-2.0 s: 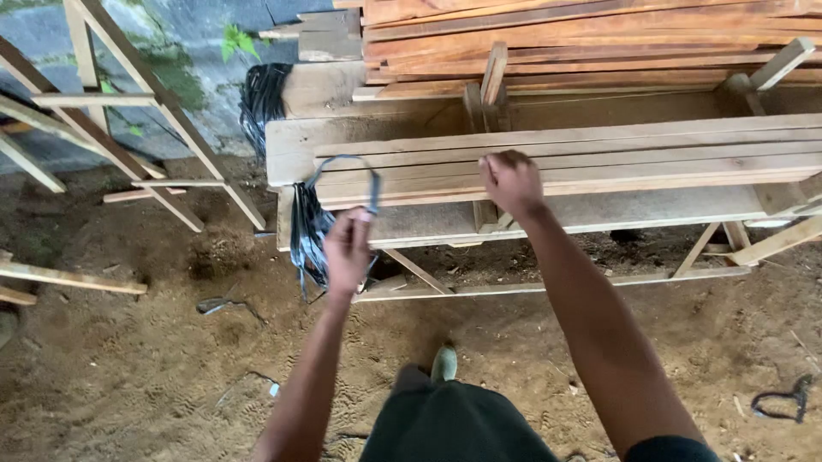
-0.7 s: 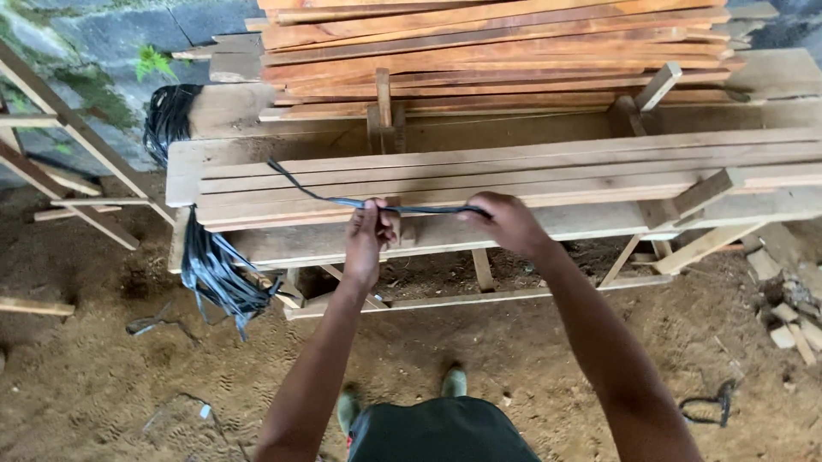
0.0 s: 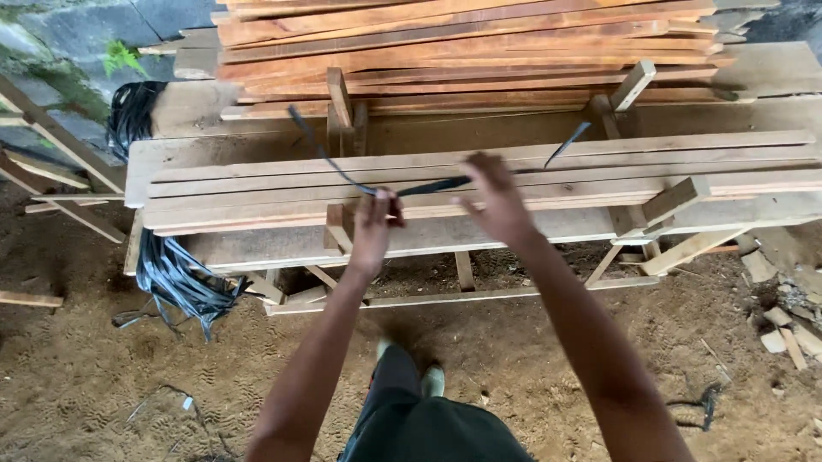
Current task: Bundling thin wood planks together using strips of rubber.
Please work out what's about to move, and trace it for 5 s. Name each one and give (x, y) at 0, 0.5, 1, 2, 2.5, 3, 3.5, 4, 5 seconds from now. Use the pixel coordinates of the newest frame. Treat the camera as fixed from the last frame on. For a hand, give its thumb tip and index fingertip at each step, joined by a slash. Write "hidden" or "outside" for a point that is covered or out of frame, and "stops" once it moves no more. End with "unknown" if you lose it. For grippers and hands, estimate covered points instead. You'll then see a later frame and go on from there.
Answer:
black rubber strip: (417, 190) (408, 171) (390, 112) (423, 108) (422, 130) (425, 157) (425, 153) (430, 146) (396, 208)
left hand: (379, 187)/(394, 197) (389, 172)/(401, 179) (357, 117)/(366, 116) (388, 158)/(398, 149) (424, 252)/(444, 236) (402, 255)/(411, 239) (397, 234)/(395, 237) (394, 234)/(399, 229) (383, 234)/(390, 226)
right hand: (452, 194)/(457, 160) (421, 174)/(432, 187) (413, 113)/(411, 113) (455, 98)/(454, 98) (455, 114)/(452, 118) (436, 147)/(436, 156) (431, 142)/(432, 152) (436, 146)/(440, 149) (398, 157)/(401, 159)

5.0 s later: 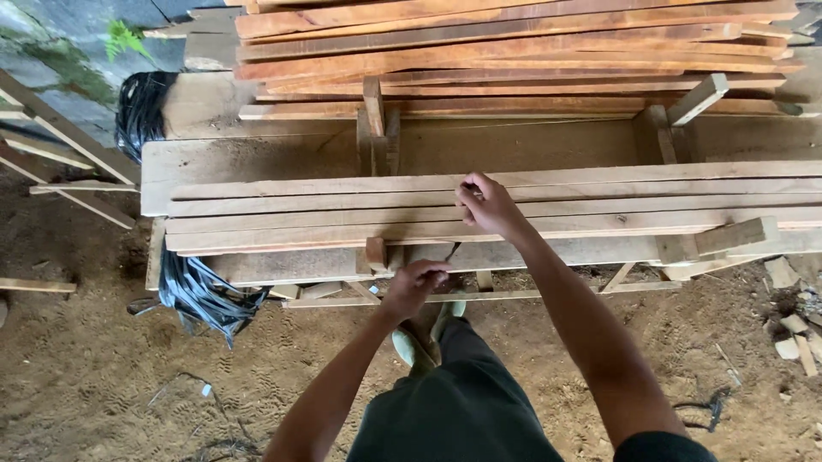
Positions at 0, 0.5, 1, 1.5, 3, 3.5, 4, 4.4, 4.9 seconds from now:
black rubber strip: (456, 245) (442, 227) (431, 224) (434, 204) (437, 194) (445, 188) (441, 188) (438, 192) (437, 201)
left hand: (442, 273)/(449, 264) (420, 239)/(424, 230) (430, 201)/(438, 186) (431, 168)/(430, 173) (440, 170)/(436, 164) (451, 176)/(437, 172) (441, 176)/(432, 170) (449, 177)/(435, 171) (450, 174)/(429, 182)
right hand: (459, 191)/(460, 191) (463, 187)/(451, 176) (454, 148)/(447, 156) (442, 149)/(440, 158) (451, 166)/(447, 167) (451, 148)/(456, 155) (456, 155)/(475, 154) (452, 161)/(466, 159) (454, 158)/(457, 157)

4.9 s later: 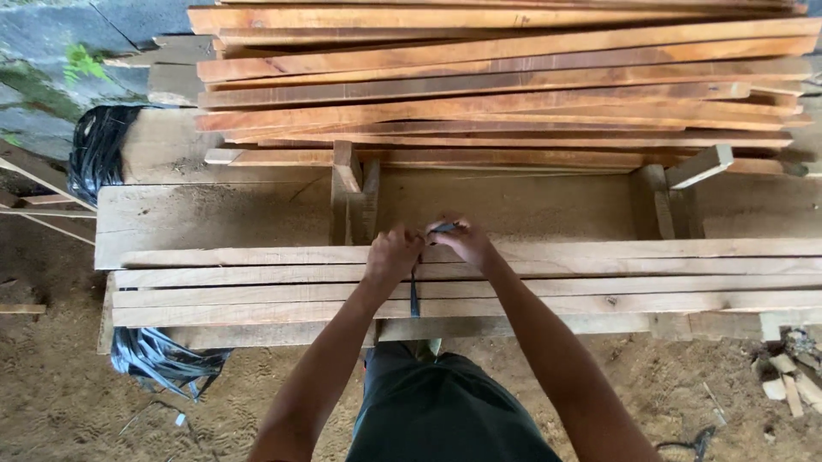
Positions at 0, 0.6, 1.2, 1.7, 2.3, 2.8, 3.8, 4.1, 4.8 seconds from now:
left hand: (429, 241)/(408, 244) (425, 224)/(429, 238) (415, 235)/(398, 250) (408, 236)/(394, 249) (411, 235)/(397, 247) (415, 230)/(397, 238) (407, 234)/(393, 238) (405, 232)/(393, 233) (391, 227)/(382, 231)
right hand: (431, 238)/(434, 238) (430, 234)/(425, 222) (418, 238)/(435, 253) (427, 238)/(420, 225) (426, 229)/(419, 225) (431, 237)/(421, 224) (421, 229)/(419, 232) (433, 224)/(432, 227) (432, 225)/(432, 229)

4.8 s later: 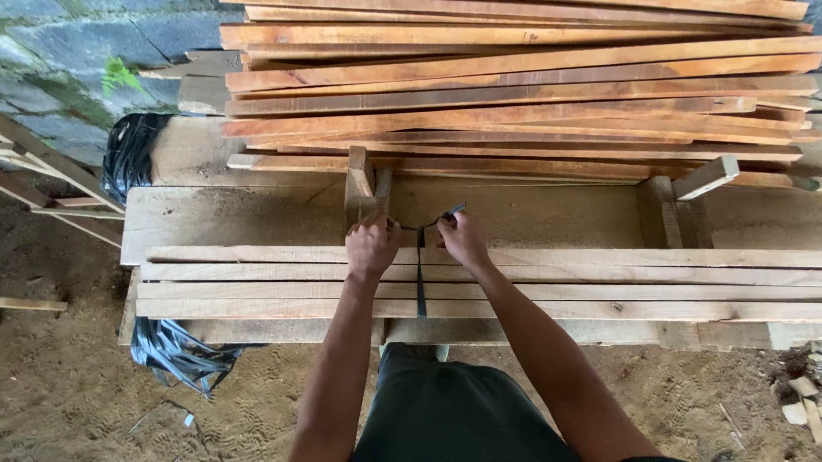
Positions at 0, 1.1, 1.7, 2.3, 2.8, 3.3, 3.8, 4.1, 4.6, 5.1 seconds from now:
left hand: (397, 226)/(388, 230) (426, 237)/(413, 243) (427, 234)/(411, 243) (417, 240)/(416, 234) (418, 263)/(414, 253) (390, 244)/(405, 249) (400, 249)/(414, 264) (405, 250)/(414, 265) (393, 239)/(400, 233) (393, 233)/(404, 259)
right hand: (436, 225)/(436, 230) (433, 237)/(432, 222) (438, 234)/(436, 222) (427, 232)/(434, 231) (423, 228)/(430, 227) (429, 224)/(429, 222) (424, 231)/(434, 229) (429, 222)/(436, 211) (424, 200)/(419, 209) (426, 188)/(426, 201)

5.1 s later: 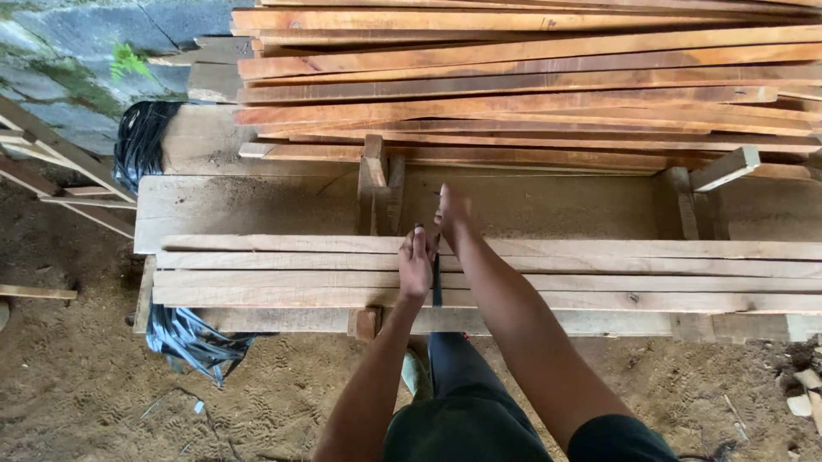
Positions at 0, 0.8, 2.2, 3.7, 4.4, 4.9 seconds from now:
bundle of pale thin wood planks: (501, 273) (487, 273) stops
left hand: (419, 226)/(430, 253) (423, 246)/(437, 263) (424, 257)/(437, 259) (411, 260)/(416, 247) (412, 248)/(425, 257) (414, 243)/(423, 254)
right hand: (446, 182)/(445, 195) (415, 192)/(420, 206) (422, 191)/(424, 207) (420, 187)/(423, 203) stops

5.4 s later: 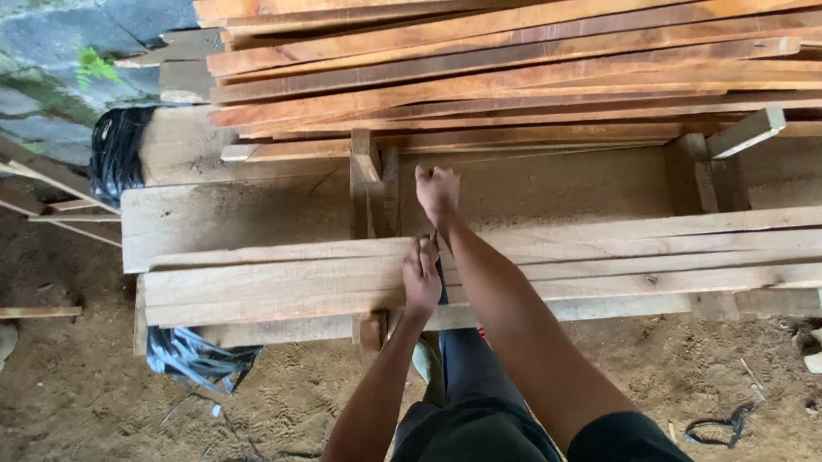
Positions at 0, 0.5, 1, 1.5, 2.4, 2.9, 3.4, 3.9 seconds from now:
black rubber strip: (441, 269) (440, 273) (440, 265) (442, 265) (437, 267) (437, 284) stops
bundle of pale thin wood planks: (495, 267) (488, 274) (494, 278) (485, 266) (511, 279) (518, 286) stops
left hand: (420, 242)/(432, 262) (418, 247)/(435, 264) (424, 239)/(435, 254) (418, 240)/(435, 257) (423, 216)/(426, 228) (407, 212)/(417, 223) (423, 221)/(418, 222) (427, 224)/(422, 231)
right hand: (420, 170)/(423, 192) (418, 183)/(422, 198) (421, 168)/(422, 191) (417, 177)/(419, 198) (467, 208)/(465, 221) (440, 271)/(433, 258) (437, 267)/(433, 265) (435, 267)/(432, 265)

